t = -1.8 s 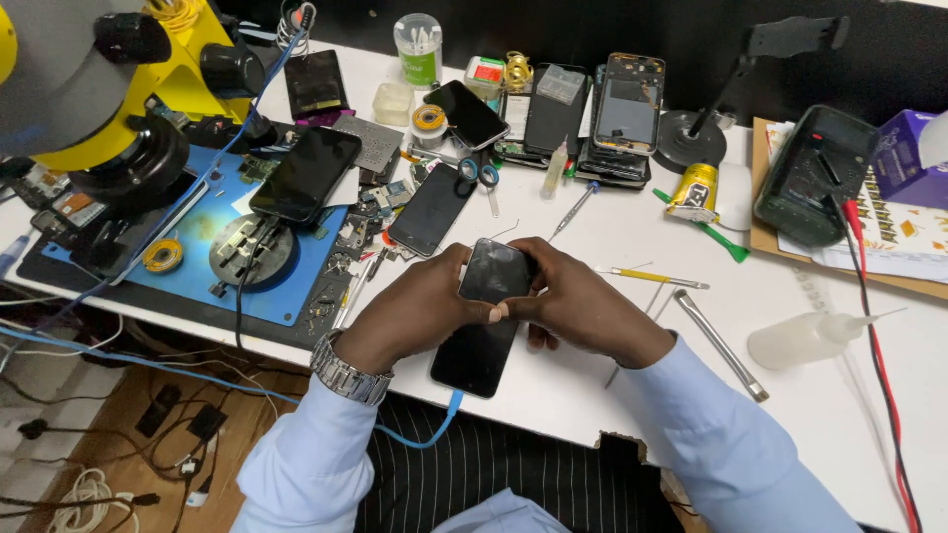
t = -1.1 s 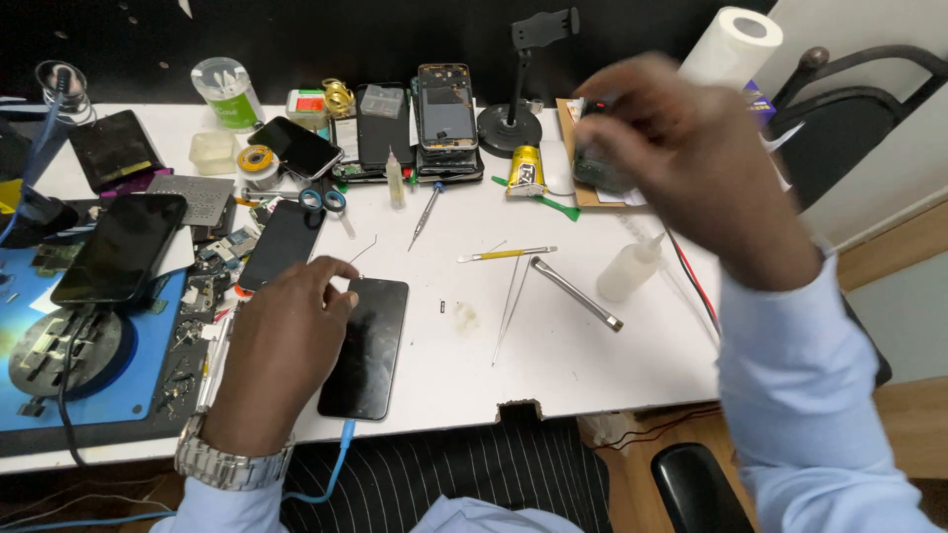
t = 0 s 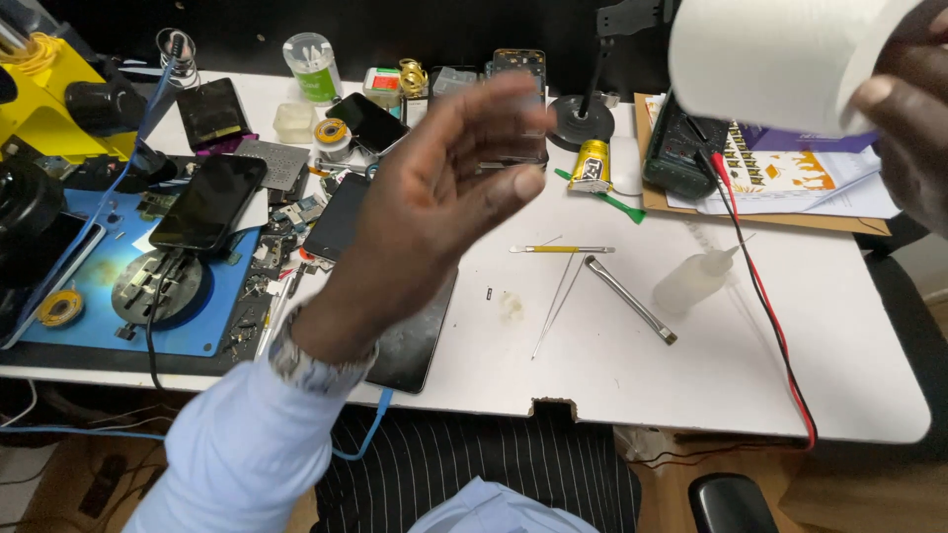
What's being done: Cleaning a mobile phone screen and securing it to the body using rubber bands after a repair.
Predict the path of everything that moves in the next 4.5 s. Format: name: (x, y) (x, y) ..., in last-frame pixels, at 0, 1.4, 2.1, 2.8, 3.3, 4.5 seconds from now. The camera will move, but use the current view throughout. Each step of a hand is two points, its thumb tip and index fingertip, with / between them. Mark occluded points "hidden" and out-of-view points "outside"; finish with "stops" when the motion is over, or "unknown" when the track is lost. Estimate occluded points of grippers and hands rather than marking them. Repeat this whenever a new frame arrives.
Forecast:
white paper towel roll: (785, 62) (771, 39) hidden hidden (792, 77) (792, 77)
white tissue sheet: hidden (456, 187) (511, 338) (627, 298) (819, 307) (504, 323)
translucent squeeze bottle with needle tip: (693, 281) (693, 281) (693, 281) (693, 281) (707, 230) (391, 316)
left hand: (540, 191)/(528, 100) (449, 188)/(474, 184) (480, 345)/(469, 358) (568, 254)/(560, 258) (724, 261)/(706, 205) (406, 335)/(388, 300)
right hand: (875, 86)/(861, 88) (699, 138)/(700, 104) (570, 327)/(566, 302) (645, 286)/(615, 271) (828, 292)/(833, 257) (507, 344)/(480, 302)

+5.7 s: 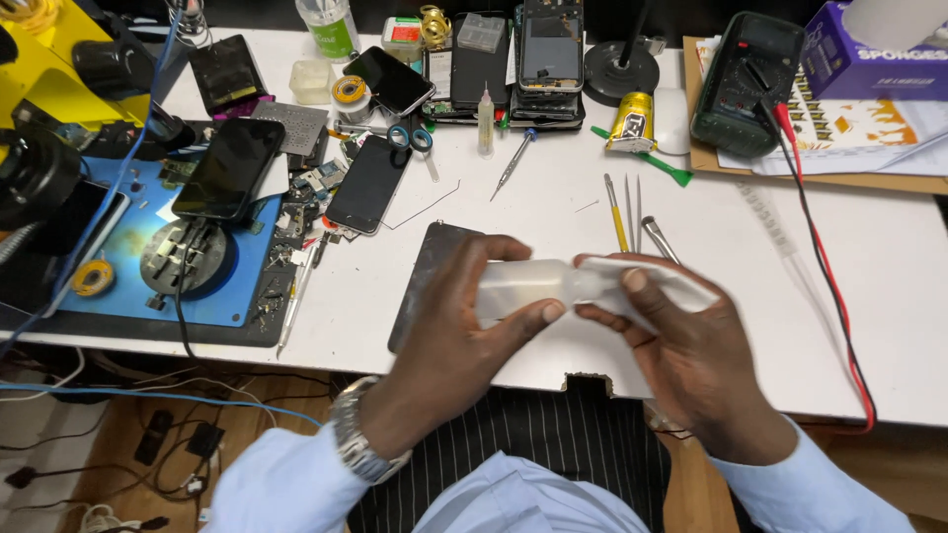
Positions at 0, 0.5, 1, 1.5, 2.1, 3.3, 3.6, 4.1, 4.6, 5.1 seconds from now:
black Tecno smartphone: (430, 281) (430, 281) (443, 293) (439, 291) (453, 305) (457, 302) (458, 305) (452, 305) (453, 304) (445, 313)
white tissue sheet: (652, 284) (797, 176) (474, 323) (416, 351) (396, 339) (408, 342) (408, 337) (410, 330) (420, 331) (445, 259)
translucent squeeze bottle with needle tip: (530, 290) (753, 219) (743, 221) stops
left hand: (555, 307)/(529, 261) (482, 362)/(466, 320) (431, 374)/(385, 339) (417, 378)/(392, 333) (419, 375)/(369, 314) (425, 379)/(377, 314) (433, 379)/(379, 314) (429, 380)/(376, 314) (427, 370)/(377, 313) (423, 368)/(377, 312)
right hand: (630, 278)/(605, 262) (809, 182)/(776, 186) (508, 303)/(472, 299) (427, 418)/(396, 344) (416, 442)/(387, 346) (399, 422)/(384, 356) (395, 413)/(384, 350) (420, 433)/(400, 335) (425, 448)/(408, 336) (438, 377)/(436, 286)

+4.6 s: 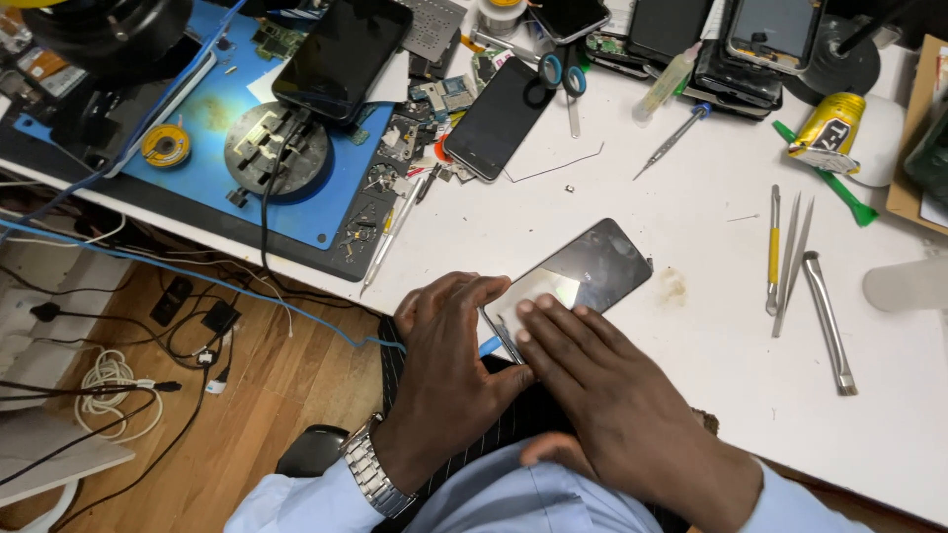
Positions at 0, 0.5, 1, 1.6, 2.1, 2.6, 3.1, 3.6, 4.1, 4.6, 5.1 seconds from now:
black Tecno smartphone: (567, 289) (559, 298) (570, 293) (582, 286) (577, 287) (576, 284) (572, 283) (571, 287) (561, 294) (572, 288) (587, 310)
white tissue sheet: (542, 318) (593, 243) (590, 258) (566, 280) (629, 267) (620, 262) (581, 329) (609, 257) (588, 286) (600, 270) (616, 279)
left hand: (551, 371)/(503, 286) (555, 372)/(505, 285) (560, 368)/(511, 289) (555, 359)/(541, 278) (564, 351)/(540, 269) (562, 350)/(537, 266) (563, 346)/(537, 279) (559, 300)/(552, 283) (548, 294)/(542, 288) (548, 289)/(544, 284) (576, 314)/(573, 297)
right hand: (523, 450)/(528, 320) (548, 374)/(570, 270) (552, 380)/(573, 281) (534, 421)/(543, 309) (580, 368)/(610, 274) (578, 377)/(598, 290) (589, 345)/(580, 291) (595, 246)/(589, 234) (563, 265)/(561, 262) (582, 250)/(577, 243) (582, 264)/(574, 261)

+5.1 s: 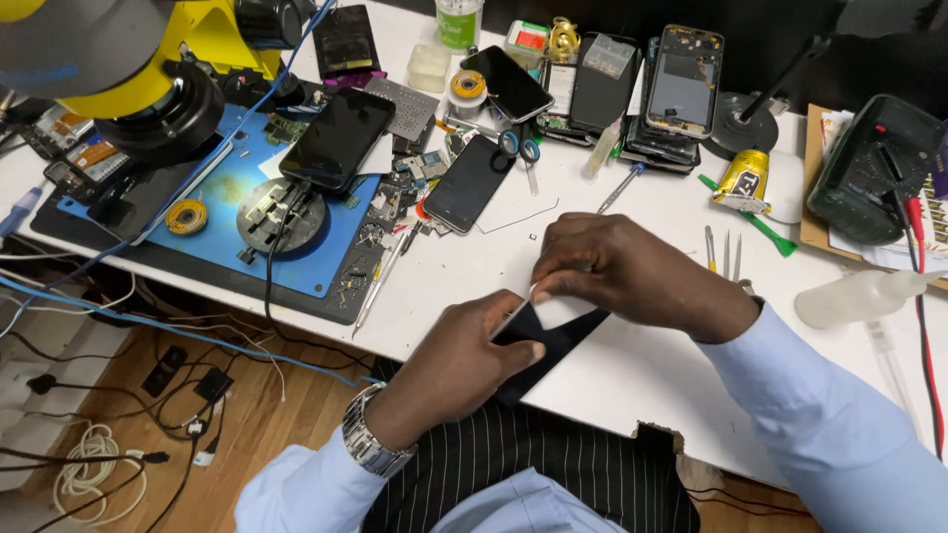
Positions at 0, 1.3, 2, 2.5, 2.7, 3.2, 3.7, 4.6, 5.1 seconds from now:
black Tecno smartphone: (545, 338) (535, 362) (529, 345) (513, 338) (509, 335) (513, 348) (509, 328) (505, 320) (527, 320)
white tissue sheet: (563, 308) (572, 317) (593, 310) (547, 318) (537, 337) (555, 294) (559, 269) (528, 341) (619, 367)
left hand: (535, 341)/(534, 328) (558, 332)/(520, 344) (552, 307)/(552, 312) (522, 271)/(530, 273) (518, 272)/(528, 274) (532, 283)/(535, 291) (520, 249)/(523, 262) (506, 263)/(514, 242) (530, 270)/(536, 248)
right hand: (534, 297)/(529, 296) (555, 290)/(560, 301) (575, 283)/(578, 292) (551, 286)/(550, 303) (547, 298)/(548, 315) (556, 271)/(566, 280) (556, 279)/(562, 263) (549, 402)/(522, 356) (611, 373)/(602, 339)

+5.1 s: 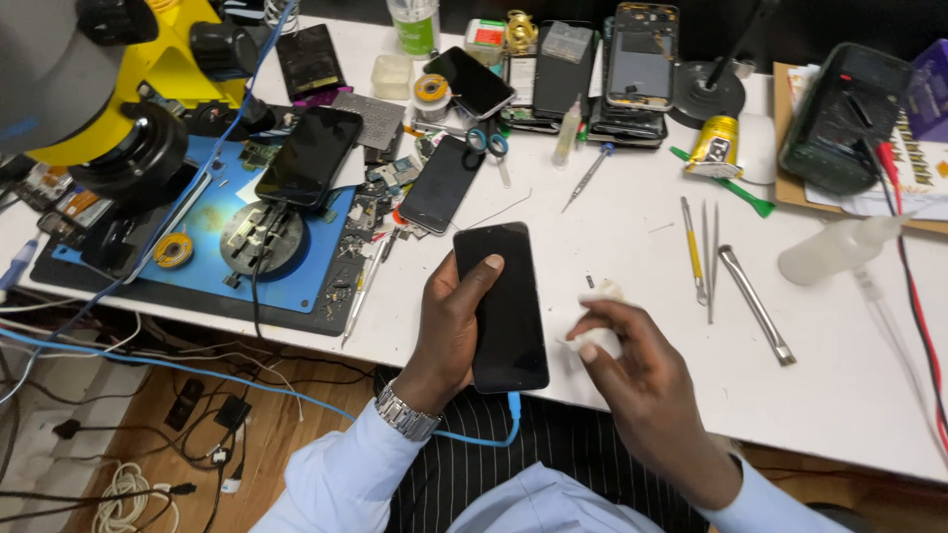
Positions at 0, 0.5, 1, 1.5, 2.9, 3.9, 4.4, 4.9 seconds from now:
white tissue sheet: (595, 343) (559, 335) stops
right hand: (588, 351)/(577, 319) (551, 338)/(539, 297) (539, 341)/(536, 294) stops

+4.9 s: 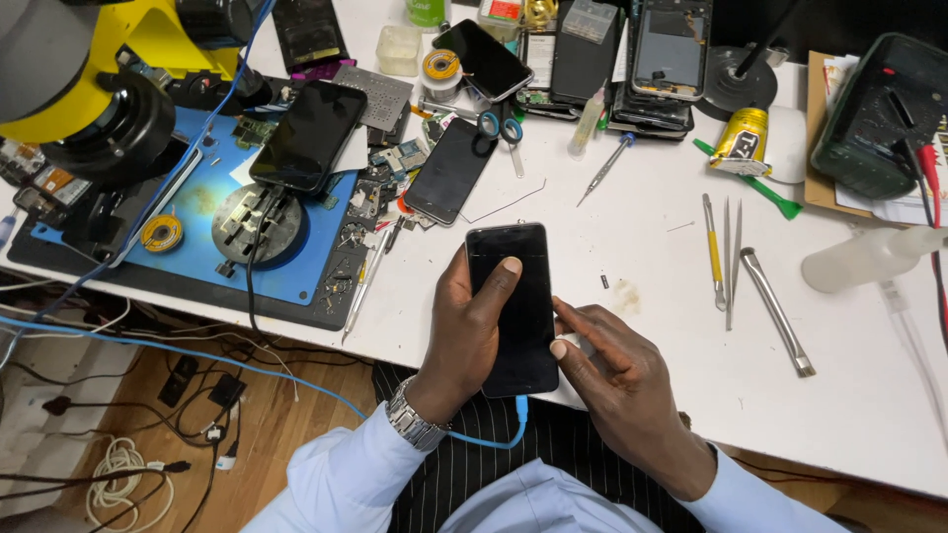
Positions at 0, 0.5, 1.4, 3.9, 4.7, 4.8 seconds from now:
white tissue sheet: (569, 345) (577, 345) hidden hidden (810, 271) (810, 283)
left hand: (515, 258)/(519, 240) (520, 260)/(523, 241) (526, 265)/(509, 235) outside (817, 255)/(789, 240) (812, 251)/(791, 247)
right hand: (557, 348)/(554, 296) (563, 350)/(558, 297) (619, 290)/(615, 289) (700, 48)/(715, 19) (840, 243)/(824, 218) (838, 255)/(833, 223)

